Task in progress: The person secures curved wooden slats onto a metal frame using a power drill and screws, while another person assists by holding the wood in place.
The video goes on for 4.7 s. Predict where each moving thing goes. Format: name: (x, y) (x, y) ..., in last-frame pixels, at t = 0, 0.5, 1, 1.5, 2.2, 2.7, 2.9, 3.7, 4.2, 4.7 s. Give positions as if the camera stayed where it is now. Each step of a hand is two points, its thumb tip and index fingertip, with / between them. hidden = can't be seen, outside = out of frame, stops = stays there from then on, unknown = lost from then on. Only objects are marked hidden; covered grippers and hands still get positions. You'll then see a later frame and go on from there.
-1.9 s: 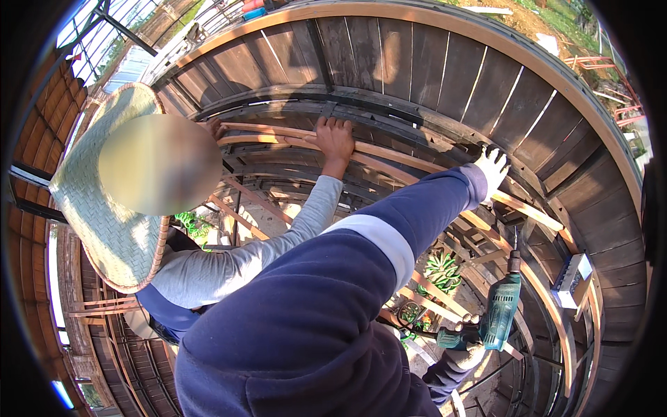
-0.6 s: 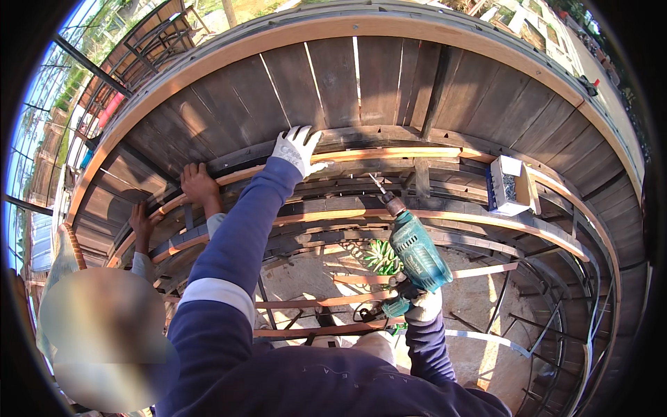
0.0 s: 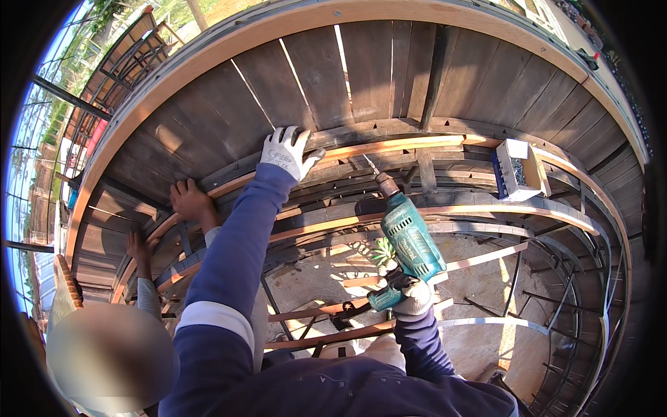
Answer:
teal power drill: (411, 238) (412, 240) (449, 234) (399, 243) (391, 243) (390, 241) (389, 242) (388, 255) stops
small metal screw: (367, 158) (386, 158) (438, 151) (363, 159) (368, 155) (370, 154) (371, 155) (366, 165) (367, 169) (369, 172)
left hand: (319, 157)/(305, 131) (315, 162)/(306, 131) (305, 163)/(301, 131) (308, 162)/(304, 130) (307, 162)/(303, 130) (307, 162)/(304, 130) (307, 164)/(304, 132) (302, 175)/(303, 137) stops
right hand: (409, 284)/(401, 258) (403, 285)/(402, 256) (432, 273)/(437, 251) (403, 281)/(389, 256) (383, 280)/(380, 259) (379, 276)/(383, 252) (392, 271)/(386, 249) (385, 262)/(380, 251) (387, 267)/(382, 258) (391, 269)/(383, 261)

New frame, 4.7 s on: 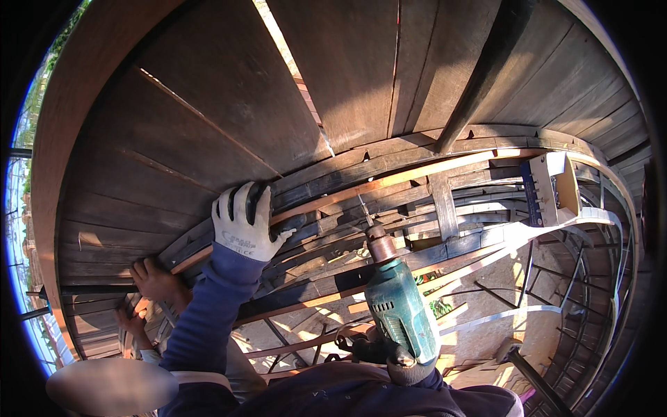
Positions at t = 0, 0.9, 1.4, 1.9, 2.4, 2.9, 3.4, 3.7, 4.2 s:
teal power drill: (401, 309) (398, 305) (398, 306) (400, 306) (400, 305) (400, 302) (400, 300) (401, 298) (392, 284)
left hand: (278, 230)/(264, 187) (283, 235)/(267, 190) (291, 235)/(266, 192) (288, 237)/(269, 191) (293, 238)/(267, 194) (287, 237)/(268, 193) (286, 236)/(271, 193) (289, 232)/(272, 193) (299, 208)/(269, 176)
right hand: (403, 326)/(392, 307) (403, 320)/(388, 302) (402, 317)/(385, 301) (402, 320)/(385, 303) (403, 319)/(383, 303) (423, 294)/(380, 296) (410, 303)/(376, 305) (411, 309)/(385, 305) (379, 324)/(406, 279)

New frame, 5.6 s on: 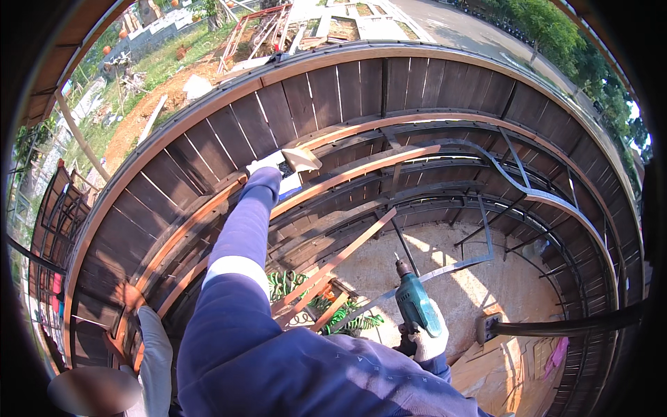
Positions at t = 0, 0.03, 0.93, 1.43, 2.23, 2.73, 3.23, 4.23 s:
teal power drill: (416, 303) (415, 303) (410, 292) (331, 289) (267, 338) (204, 315) (185, 291) (181, 295)
small metal screw: hidden hidden hidden hidden (194, 321) hidden hidden (156, 264)
right hand: (412, 328)/(427, 301) (412, 327)/(426, 301) (409, 319)/(421, 291) (357, 295)/(340, 271) (289, 357)/(270, 321) (220, 337)/(209, 304) (193, 309)/(193, 282) (184, 317)/(189, 290)

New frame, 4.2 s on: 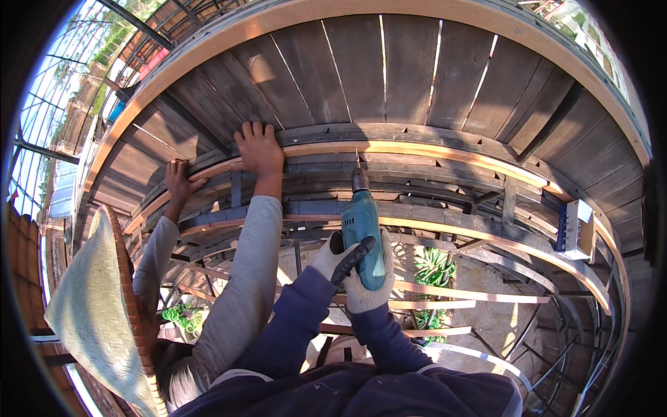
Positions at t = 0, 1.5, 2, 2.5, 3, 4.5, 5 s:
teal power drill: (363, 231) (355, 235) (354, 231) (388, 267) (498, 382) (520, 387) outside
left hand: (367, 239)/(361, 225) (368, 240)/(341, 228) (362, 231)/(342, 222) (387, 266)/(384, 254) (570, 214)/(564, 206) (480, 324)/(486, 306) (269, 357)/(278, 331)
right hand: (345, 268)/(382, 235) (359, 280)/(350, 263) (341, 271)/(352, 253) (376, 308)/(402, 269) (480, 409)/(503, 374) (511, 414)/(532, 375) outside/(401, 402)

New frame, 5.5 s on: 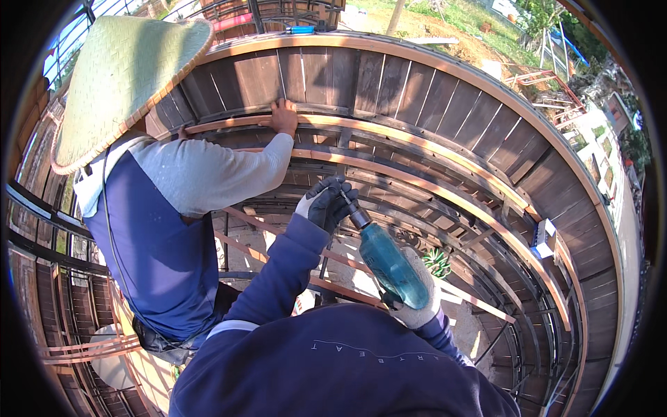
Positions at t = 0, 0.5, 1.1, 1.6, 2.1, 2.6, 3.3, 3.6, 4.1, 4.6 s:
teal power drill: (391, 263) (384, 243) (381, 199) (334, 164) (329, 160) (328, 164) (325, 157) (325, 157) (324, 156) (332, 188)
small metal screw: (343, 193) (359, 180) hidden hidden hidden (328, 120) (328, 118) (328, 118) (328, 118) hidden
left hand: (333, 186)/(340, 179) (357, 173)/(362, 174) (363, 143)/(370, 144) (330, 125)/(333, 128) (326, 122)/(327, 124) (325, 160)/(330, 162) (327, 154)/(328, 160) (324, 153)/(326, 161) (323, 151)/(328, 161) (332, 169)/(339, 173)
right hand: (389, 298)/(399, 255) (375, 281)/(399, 238) (377, 237)/(401, 194) (343, 188)/(343, 158) (339, 184)/(337, 153) (331, 187)/(336, 173) (329, 183)/(337, 152) (330, 179)/(335, 148) (329, 177)/(334, 148) (340, 214)/(337, 184)

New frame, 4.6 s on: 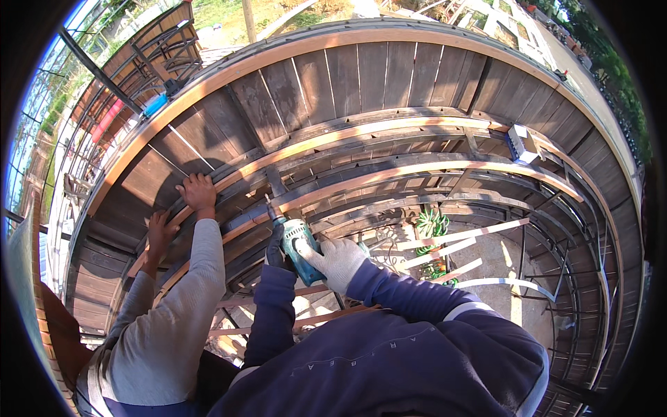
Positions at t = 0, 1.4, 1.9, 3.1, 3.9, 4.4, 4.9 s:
teal power drill: (299, 248) (397, 333) (390, 344) (389, 355) (375, 347) (382, 329) (395, 327)
blue and white cardboard screw box: (522, 145) (495, 134) (404, 129) (387, 136) (412, 141) stops
left hand: (285, 228)/(294, 223) (411, 329)/(400, 326) (404, 343)/(391, 341) (400, 351)/(392, 352) (386, 343)/(378, 341) (397, 328)/(385, 322) (409, 325)/(396, 316)
right hand: (324, 269)/(301, 245) (499, 154)/(499, 150) (396, 148)/(397, 140) (375, 125)/(376, 121) (438, 236)/(427, 241) (470, 287)/(458, 292) (477, 257)/(461, 252)

